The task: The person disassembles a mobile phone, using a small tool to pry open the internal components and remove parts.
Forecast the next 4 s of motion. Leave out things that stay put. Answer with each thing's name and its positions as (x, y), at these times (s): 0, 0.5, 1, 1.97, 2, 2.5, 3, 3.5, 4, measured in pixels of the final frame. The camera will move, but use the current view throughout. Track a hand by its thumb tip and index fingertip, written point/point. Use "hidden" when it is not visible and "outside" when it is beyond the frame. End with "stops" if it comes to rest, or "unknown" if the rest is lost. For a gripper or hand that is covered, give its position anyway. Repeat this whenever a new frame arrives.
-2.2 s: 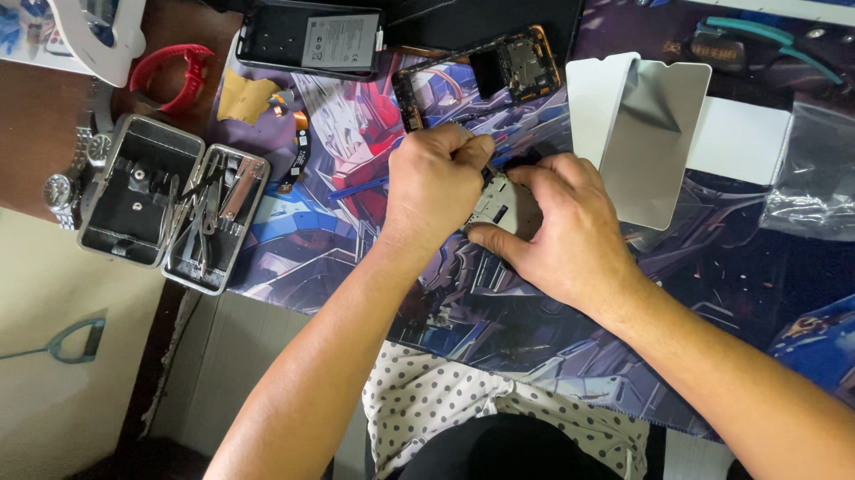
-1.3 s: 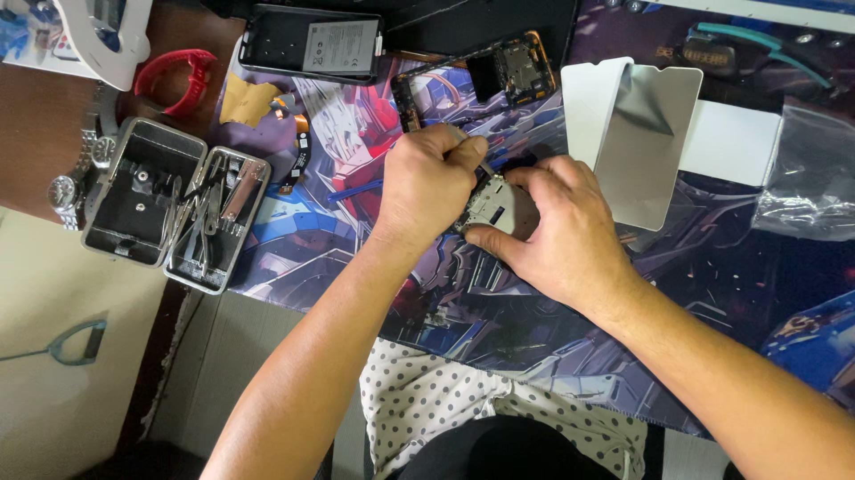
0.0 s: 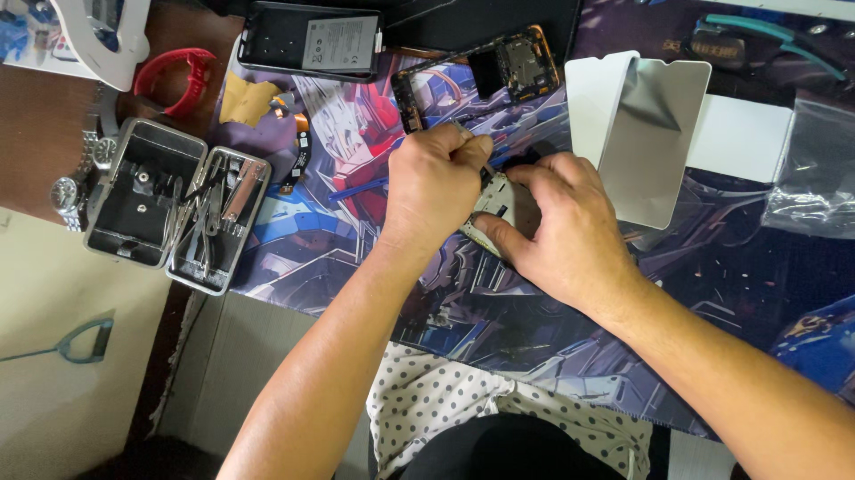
phone chassis with silver plate: (512, 209) (513, 210) (511, 212) (530, 241) (530, 241) (531, 238) (530, 238) (536, 240) (529, 237)
thin metal pry tool: (484, 165) (485, 160) (485, 169) (449, 186) (453, 189) (456, 195) stops
left hand: (487, 139)/(475, 150) (495, 143)/(481, 165) (484, 147)/(473, 158) (478, 186)/(467, 205) (481, 188)/(470, 207) stops
right hand: (480, 227)/(511, 176) (479, 229)/(514, 178) (478, 230)/(511, 180) (509, 188)/(521, 184) (508, 190)/(522, 185) (509, 169)/(518, 158) (562, 105)/(597, 114) (504, 185)/(501, 172) (501, 164)/(511, 150)

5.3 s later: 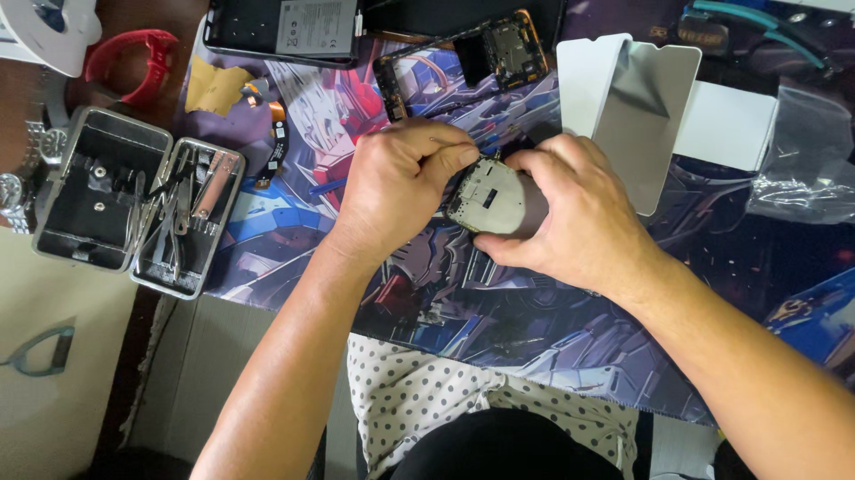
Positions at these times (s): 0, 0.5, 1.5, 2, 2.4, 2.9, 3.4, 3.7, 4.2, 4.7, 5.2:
thin metal pry tool: (448, 143) (456, 142) (476, 93) (469, 133) (471, 149) (470, 150) (481, 130) (496, 110) (438, 126) hidden hidden
left hand: (470, 150)/(466, 141) (476, 148)/(474, 142) (493, 123)/(481, 121) (488, 148)/(483, 143) (484, 154)/(484, 149) (481, 155)/(483, 150) (497, 148)/(489, 138) (502, 138)/(487, 131) (462, 128)/(462, 137) (476, 158)/(469, 150) (469, 175)/(459, 171)

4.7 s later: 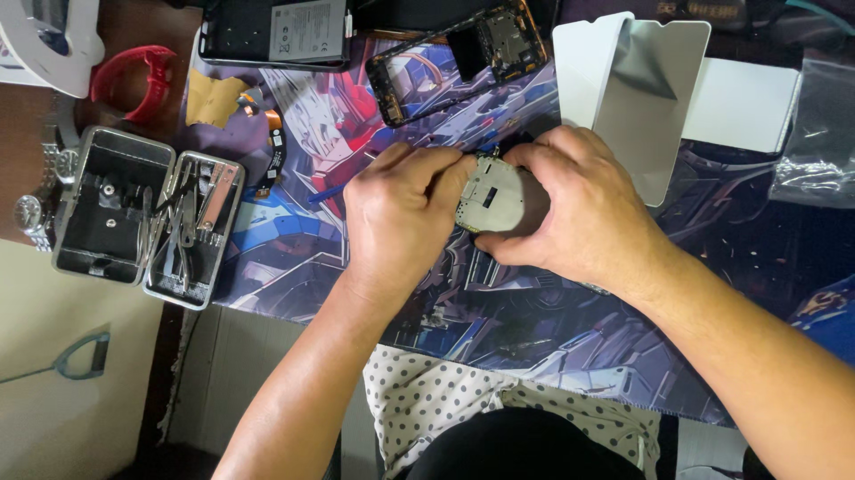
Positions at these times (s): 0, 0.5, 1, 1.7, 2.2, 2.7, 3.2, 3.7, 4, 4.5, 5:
phone chassis with silver plate: (510, 205) (511, 203) (510, 204) (509, 207) (509, 206) (509, 206) (507, 207) (509, 207) (517, 225) stops
thin metal pry tool: hidden hidden hidden (467, 163) (421, 160) (373, 156) hidden hidden hidden (442, 154) (434, 153)
left hand: (464, 157)/(457, 149) (460, 174)/(449, 171) (463, 168)/(456, 171) (454, 162)/(462, 154) (453, 159)/(459, 156) (455, 166)/(463, 163) (460, 159)/(471, 151) (454, 154)/(454, 149) (468, 167)/(468, 162) (475, 152)/(473, 141) (471, 163)/(452, 159)
right hand: (489, 247)/(511, 165) (488, 247)/(511, 162) (488, 245)/(511, 164) (488, 252)/(509, 163) (486, 248)/(509, 165) (487, 252)/(508, 165) (485, 253)/(508, 166) (482, 251)/(504, 165) (493, 177)/(503, 147) (507, 145)/(523, 141) (523, 199)/(541, 164)

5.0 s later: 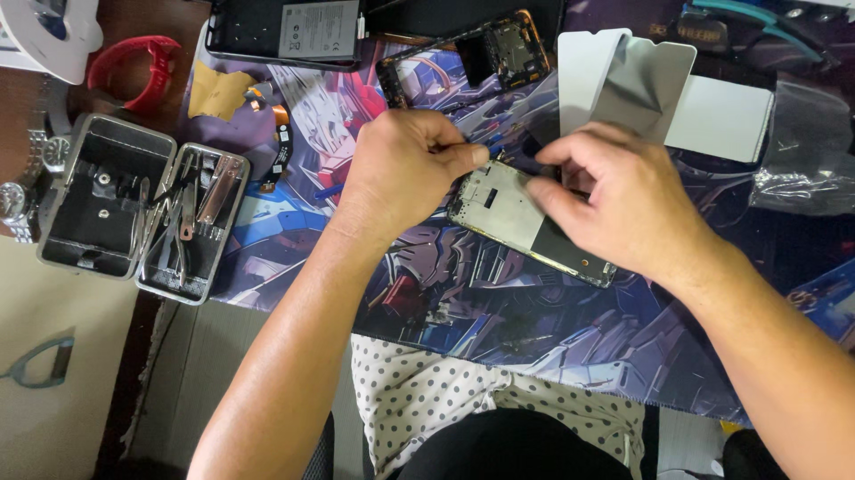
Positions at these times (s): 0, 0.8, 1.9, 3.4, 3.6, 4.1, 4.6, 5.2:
thin metal pry tool: (441, 148) (470, 144) (456, 128) (464, 132) (467, 127) (466, 123) (462, 124) (458, 126)
left hand: (477, 159)/(458, 154) (463, 119)/(449, 125) (475, 119)/(462, 125) (480, 121)/(470, 130) (486, 125)/(473, 134) (487, 125)/(475, 131) (480, 125)/(474, 132) (480, 126)/(472, 131)
right hand: (528, 195)/(546, 161) (503, 249)/(533, 176) stops

